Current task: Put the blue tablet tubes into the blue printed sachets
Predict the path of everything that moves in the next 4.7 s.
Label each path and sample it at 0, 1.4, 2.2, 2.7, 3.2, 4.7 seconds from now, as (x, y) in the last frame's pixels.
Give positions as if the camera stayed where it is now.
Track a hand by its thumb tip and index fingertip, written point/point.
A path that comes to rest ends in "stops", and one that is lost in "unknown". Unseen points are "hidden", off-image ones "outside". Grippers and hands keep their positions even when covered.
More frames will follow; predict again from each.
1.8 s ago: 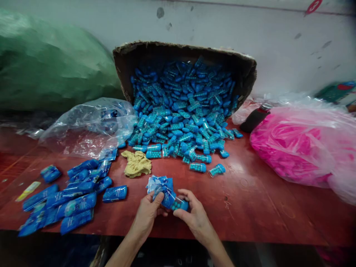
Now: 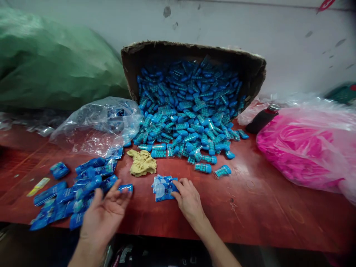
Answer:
blue tablet tube: (203, 168) (203, 168) (185, 197) (183, 199) (177, 203) (170, 204)
left hand: (101, 190)/(117, 181) (171, 192)/(171, 198) (166, 189)/(167, 197) (165, 189)/(168, 199) (170, 191)/(172, 193) (169, 202)/(175, 202)
right hand: (174, 191)/(170, 184) (184, 180)/(184, 185) (183, 201)/(181, 189) (181, 206)/(176, 197) (173, 207)/(173, 195) (171, 214)/(170, 188)

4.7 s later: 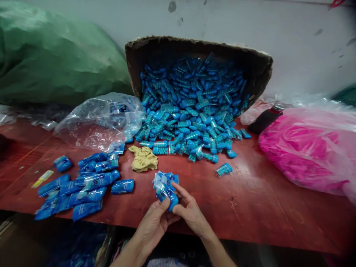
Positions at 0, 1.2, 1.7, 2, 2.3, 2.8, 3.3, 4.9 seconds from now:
blue tablet tube: (171, 200) (166, 208) (165, 205) (166, 211) (170, 209) (172, 206) (114, 178) hidden
blue printed sachet: (166, 194) (163, 203) (162, 201) (164, 204) (168, 203) (171, 203) (114, 178) hidden
filled blue sachet: (63, 163) (63, 163) (63, 163) (63, 163) (63, 163) (63, 163) (63, 163) (50, 170)
left hand: (170, 198)/(175, 198) (159, 191)/(160, 198) (165, 194)/(168, 193) (165, 200)/(173, 193) (169, 198)/(175, 195) (169, 201)/(174, 199) (122, 183)/(114, 174) (54, 173)/(56, 164)
right hand: (171, 210)/(171, 184) (167, 213)/(170, 192) (167, 213)/(171, 190) (167, 222)/(174, 188) (171, 218)/(174, 188) (176, 214)/(177, 189) (159, 212)/(157, 191) (79, 198)/(79, 182)

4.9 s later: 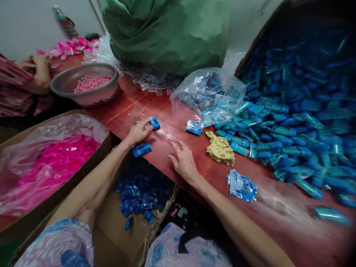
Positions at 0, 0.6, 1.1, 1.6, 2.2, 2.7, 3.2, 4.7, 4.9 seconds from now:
bunch of blue tablet tubes: hidden hidden hidden hidden hidden (296, 168) (294, 178) (302, 182) (302, 182)
right hand: (171, 156)/(171, 143) (136, 192)/(135, 183) (226, 153)/(221, 150) (242, 194)/(245, 180) (317, 200)/(314, 188) (325, 185)/(337, 178) (321, 198)/(323, 187) (259, 204)/(267, 189) (261, 201)/(257, 209)

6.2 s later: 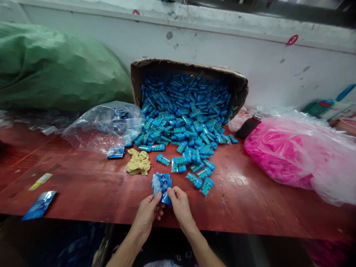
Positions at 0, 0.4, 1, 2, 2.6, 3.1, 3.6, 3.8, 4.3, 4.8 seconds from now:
blue tablet tube: (194, 179) (194, 179) (194, 179) (177, 189) (176, 194) (175, 195) (175, 195) (176, 194) (174, 197) (170, 203)
blue printed sachet: (162, 193) (163, 191) (164, 190) (162, 185) (162, 186) (161, 188) (160, 189) (160, 189) (163, 191) (167, 198)
left hand: (163, 192)/(163, 199) (161, 193)/(160, 198) (163, 194)/(163, 197) (157, 192)/(159, 194) (159, 189)/(160, 192) (160, 188)/(160, 188) (158, 188)/(158, 187) (159, 188)/(159, 187) (164, 190)/(166, 192) (165, 194)/(170, 192)
right hand: (168, 189)/(169, 199) (171, 186)/(170, 187) (173, 188)/(170, 184) (177, 195)/(175, 183) (175, 201)/(171, 188) (177, 203)/(171, 190) (177, 203)/(171, 190) (177, 202)/(172, 189) (172, 203)/(167, 191) (172, 209)/(172, 185)

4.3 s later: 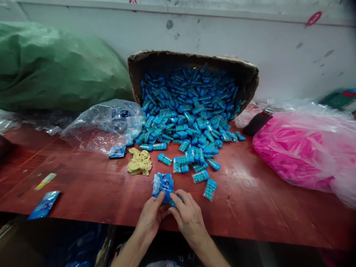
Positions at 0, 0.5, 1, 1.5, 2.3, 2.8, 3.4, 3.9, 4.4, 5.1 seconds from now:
blue tablet tube: (175, 201) (171, 208) (172, 206) (157, 198) (81, 180) stops
blue printed sachet: (164, 194) (167, 202) (168, 200) (154, 196) (80, 181) stops
blue printed sachet: hidden hidden hidden hidden hidden (162, 189) (163, 192) (165, 193) (167, 196) (163, 193)
left hand: (165, 193)/(167, 195) (166, 197)/(171, 195) (169, 202)/(173, 203) (158, 194)/(163, 194) (141, 191)/(142, 190) (153, 192)/(153, 191) (162, 191)/(164, 192) (166, 187)/(166, 191) (168, 190)/(168, 197) (161, 191)/(160, 199)
right hand: (174, 207)/(168, 194) (173, 214)/(173, 188) (175, 208)/(171, 191) (173, 203)/(170, 188) (150, 170)/(148, 166) (169, 186)/(169, 189) (167, 191)/(167, 196) (170, 188)/(172, 196) (175, 190)/(174, 202) (211, 194)/(202, 186)

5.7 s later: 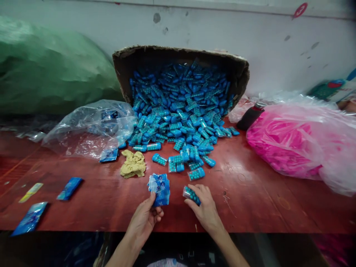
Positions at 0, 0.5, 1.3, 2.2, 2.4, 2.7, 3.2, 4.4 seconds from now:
blue tablet tube: (192, 196) (177, 202) (171, 206) (167, 207) (168, 206) (169, 199) (167, 205) (169, 201)
blue printed sachet: (161, 194) (161, 196) (161, 199) (162, 197) (163, 198) (162, 195) (160, 202) (164, 195)
left hand: (157, 192)/(157, 200) (157, 192)/(159, 202) (163, 193)/(161, 191) (163, 198)/(169, 194) (166, 199)/(171, 197) (166, 195)/(169, 196) (154, 192)/(155, 200) (163, 194)/(164, 193)
right hand: (188, 198)/(187, 186) (176, 209)/(170, 192) (171, 211)/(169, 194) (173, 208)/(170, 192) (174, 205)/(170, 192) (174, 206)/(172, 192) (170, 212)/(169, 200) (173, 207)/(171, 199)

